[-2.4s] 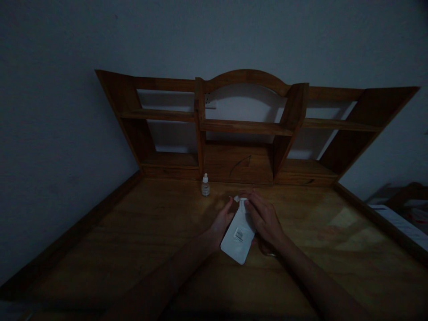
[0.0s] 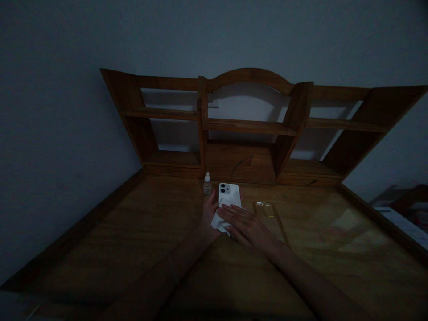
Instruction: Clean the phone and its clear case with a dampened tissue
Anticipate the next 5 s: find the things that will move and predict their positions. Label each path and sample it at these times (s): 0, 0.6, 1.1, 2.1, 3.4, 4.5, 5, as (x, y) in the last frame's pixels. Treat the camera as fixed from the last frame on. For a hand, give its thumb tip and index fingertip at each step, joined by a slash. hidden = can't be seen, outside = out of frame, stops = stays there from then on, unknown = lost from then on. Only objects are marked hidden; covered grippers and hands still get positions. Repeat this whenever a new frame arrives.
white tissue: (220, 220) (234, 202) (226, 207) (231, 215) (231, 205) (240, 194) (233, 208)
left hand: (219, 190)/(239, 194) (226, 192)/(240, 196) (225, 193)/(237, 196) (230, 196)/(244, 196) (223, 192)/(235, 192) (225, 190)/(242, 192) (218, 191)/(236, 191)
right hand: (230, 230)/(219, 212) (242, 212)/(233, 199) (234, 221)/(225, 203) (239, 223)/(228, 214) (242, 217)/(231, 205) (248, 205)/(240, 192) (244, 216)/(232, 207)

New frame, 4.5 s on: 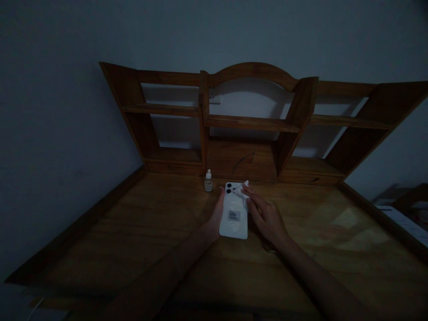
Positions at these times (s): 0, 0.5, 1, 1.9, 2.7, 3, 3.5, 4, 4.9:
white smartphone: (234, 210) (228, 203) (227, 202) (231, 205) (222, 200) (225, 202) (231, 206) (221, 202) (232, 205)
white tissue: (242, 191) (235, 205) (238, 220) (227, 227) (233, 219) (232, 222) (228, 226) (232, 218) (228, 227)
left hand: (226, 188)/(244, 189) (220, 188)/(238, 188) (221, 190)/(235, 188) (225, 191)/(241, 197) (220, 187)/(234, 191) (219, 190)/(234, 193) (225, 191)/(242, 199) (221, 189)/(232, 193) (227, 191)/(243, 198)
right hand: (250, 202)/(242, 189) (246, 213)/(234, 204) (254, 226)/(237, 220) (229, 233)/(222, 228) (238, 223)/(230, 219) (233, 227)/(225, 221) (229, 232)/(223, 229) (237, 223)/(229, 218) (230, 231)/(222, 228)

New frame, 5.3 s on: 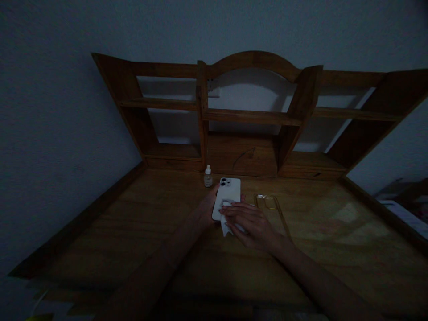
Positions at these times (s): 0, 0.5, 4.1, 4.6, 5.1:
white smartphone: (227, 199) (225, 197) (241, 209) (259, 200) (263, 195)
white tissue: (228, 220) (232, 219) (201, 205) stops
clear phone case: (272, 217) (272, 217) (272, 217) (272, 217) (278, 224)
left hand: (227, 185)/(241, 193) (225, 183)/(240, 191) (234, 192)/(245, 198) (257, 196)/(261, 189) (263, 200)/(261, 195)
right hand: (232, 225)/(225, 222) (236, 223)/(228, 221) (239, 176)/(239, 174) (254, 203)/(254, 191) unknown

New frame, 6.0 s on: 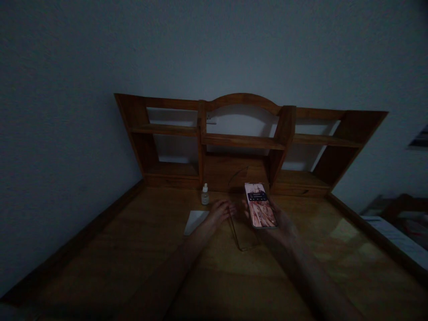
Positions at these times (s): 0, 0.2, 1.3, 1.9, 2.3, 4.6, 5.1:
white smartphone: (259, 205) (258, 209) (243, 225) (246, 222) (247, 222) (246, 225) (238, 215)
clear phone case: (243, 226) (240, 225) (233, 228) (242, 228) (242, 228) (247, 225) (239, 215)
left hand: (231, 203)/(231, 201) (231, 202)/(232, 202) (227, 195)/(236, 196) (230, 199)/(239, 205) (232, 199)/(241, 206) (238, 203)/(238, 200) (227, 199)/(226, 195)
right hand: (266, 200)/(253, 198) (262, 202)/(250, 201) (244, 218)/(241, 217) (249, 215)/(253, 206) (250, 213)/(252, 207) (253, 211)/(255, 199) (237, 244)/(247, 198)

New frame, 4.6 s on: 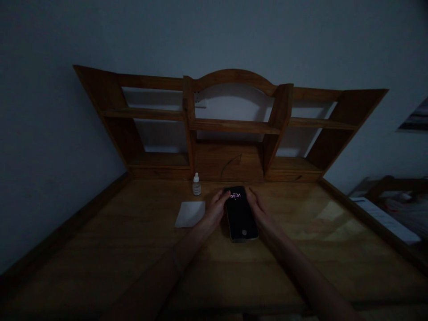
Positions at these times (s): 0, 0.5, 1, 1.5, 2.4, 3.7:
white smartphone: (240, 213) (232, 204) (230, 202) (224, 199) stops
clear phone case: (240, 216) (232, 205) (230, 204) (224, 201) stops
left hand: (231, 191)/(232, 188) (220, 188)/(219, 184) (223, 188)/(219, 182) (217, 185)/(214, 181) (224, 187)/(219, 180) (219, 185)/(213, 179)
right hand: (247, 199)/(249, 187) (231, 233)/(241, 186) (229, 229)/(244, 186) (239, 205)/(232, 209) (239, 204)/(233, 208) (236, 208)/(233, 214)

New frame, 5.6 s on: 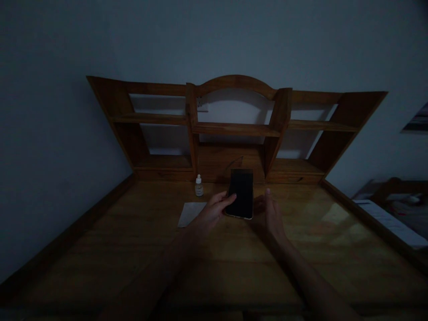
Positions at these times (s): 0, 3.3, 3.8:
white smartphone: (240, 193) (188, 233) (188, 232)
clear phone case: (240, 195) (188, 234) (188, 234)
left hand: (237, 194)/(241, 193) (193, 198)/(185, 196) (205, 217)/(193, 206)
right hand: (267, 193)/(251, 206) (268, 200)/(266, 204) (267, 200)/(266, 204)

